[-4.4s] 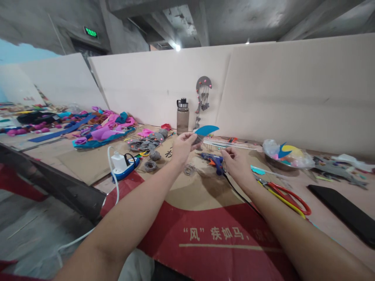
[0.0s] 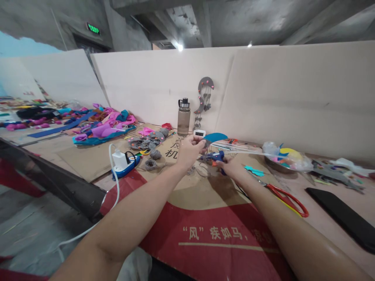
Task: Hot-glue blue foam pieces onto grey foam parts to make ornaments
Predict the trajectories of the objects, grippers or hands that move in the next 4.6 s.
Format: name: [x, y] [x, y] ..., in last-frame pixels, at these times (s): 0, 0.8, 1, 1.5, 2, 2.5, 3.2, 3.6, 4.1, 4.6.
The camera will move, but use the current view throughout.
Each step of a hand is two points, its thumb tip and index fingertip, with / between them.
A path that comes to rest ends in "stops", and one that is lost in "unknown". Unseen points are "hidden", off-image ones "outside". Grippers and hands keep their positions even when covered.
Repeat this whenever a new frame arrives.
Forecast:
blue and grey foam ornament piece: [213, 139] [217, 142] [217, 142] [219, 143] stops
blue hot glue gun with black cord: [217, 158] [220, 166] stops
left hand: [206, 140]/[204, 141] [211, 141]/[209, 143] [210, 141]/[208, 143] [210, 142]/[208, 144] [211, 143]/[209, 145] [213, 143]/[211, 144] [210, 146]/[210, 145] [210, 147]/[212, 144] [214, 145]/[215, 144] [209, 139]/[213, 142]
right hand: [216, 161]/[220, 162] [216, 150]/[216, 149] [216, 151]/[215, 150] [221, 148]/[221, 151] unknown

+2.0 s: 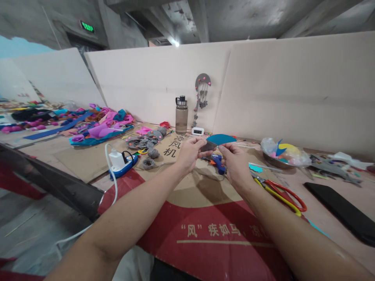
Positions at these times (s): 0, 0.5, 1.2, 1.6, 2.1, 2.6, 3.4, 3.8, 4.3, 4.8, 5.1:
blue and grey foam ornament piece: [217, 141] [218, 142] [216, 141] [218, 140] [220, 140] [219, 141] [214, 144] [211, 144] [210, 143] [212, 143] [213, 142]
left hand: [208, 140]/[206, 142] [210, 140]/[209, 142] [207, 143]/[207, 142] [207, 144]/[210, 141] [211, 143]/[212, 141] [206, 137]/[210, 139] [218, 152]/[217, 152] [216, 152]/[217, 153] [212, 148]/[212, 149] [212, 148]/[212, 148] [213, 145]/[211, 146]

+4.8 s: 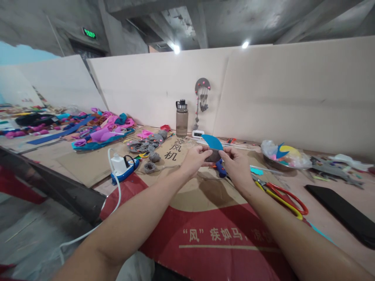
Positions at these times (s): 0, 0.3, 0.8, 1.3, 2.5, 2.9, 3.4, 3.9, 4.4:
blue and grey foam ornament piece: [213, 147] [213, 145] [211, 144] [209, 142] [190, 128] [192, 128] [193, 132] [191, 133] [190, 133]
blue hot glue gun with black cord: [220, 167] [220, 167] [220, 167] [220, 167] [214, 162] [221, 150] [230, 135] [248, 78] [231, 88]
left hand: [213, 151]/[212, 151] [213, 149]/[212, 150] [210, 147]/[209, 147] [209, 145]/[208, 147] [190, 130]/[188, 132] [193, 130]/[191, 133] [194, 133]/[192, 136] stops
right hand: [220, 151]/[219, 154] [219, 151]/[217, 152] [219, 150]/[222, 147] unknown

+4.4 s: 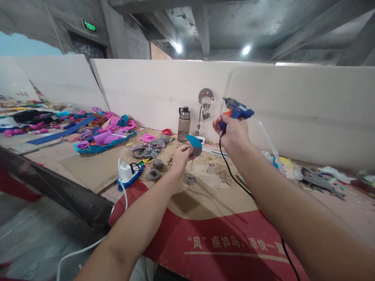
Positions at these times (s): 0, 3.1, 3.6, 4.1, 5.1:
blue and grey foam ornament piece: [195, 144] [200, 148] [202, 150] [199, 150] [197, 149]
blue hot glue gun with black cord: [236, 110] [213, 167] stops
left hand: [196, 147]/[194, 148] [201, 149]/[198, 152] [202, 151]/[200, 154] [200, 152]/[198, 155] [198, 151]/[196, 153]

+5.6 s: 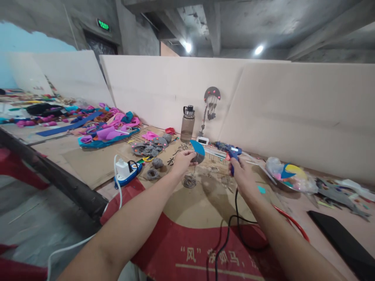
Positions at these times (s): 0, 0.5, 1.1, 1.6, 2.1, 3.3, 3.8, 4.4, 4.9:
blue and grey foam ornament piece: [198, 151] [196, 146] [197, 144] [198, 145] [197, 144] [196, 143] [195, 143] [201, 145] [210, 151]
blue hot glue gun with black cord: [231, 151] [228, 150] [221, 155] [220, 156] [220, 156] [223, 155] [224, 155] [217, 169] [217, 176]
left hand: [199, 151]/[197, 154] [198, 149]/[196, 151] [199, 148]/[196, 150] [199, 149]/[197, 151] [198, 148]/[196, 150] [196, 146]/[194, 148] [195, 146]/[193, 147] [200, 149]/[199, 150] [205, 157]/[208, 154]
right hand: [230, 158]/[230, 162] [222, 159]/[227, 155] [215, 163]/[215, 161] [215, 164]/[215, 162] [215, 164]/[216, 163] [217, 162]/[220, 162] [218, 162]/[222, 163] [215, 171]/[220, 174] [207, 164]/[213, 163]

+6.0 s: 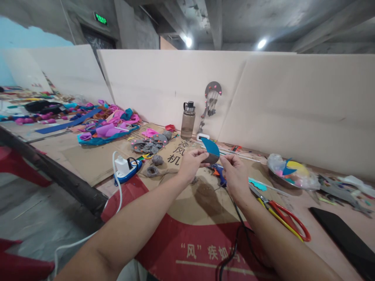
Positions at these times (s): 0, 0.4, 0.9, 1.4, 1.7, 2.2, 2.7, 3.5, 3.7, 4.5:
blue and grey foam ornament piece: [211, 151] [210, 151] [211, 151] [210, 153] [213, 153] [213, 154] [221, 156] [217, 158] [217, 158] [220, 157]
left hand: [211, 153]/[209, 154] [210, 153]/[208, 154] [210, 154]/[207, 154] [208, 155]/[207, 155] [211, 155]/[207, 157] [218, 168]/[213, 159] [216, 160]/[213, 160] [210, 160]/[212, 159] [209, 159]/[212, 156] [216, 156]/[210, 155]

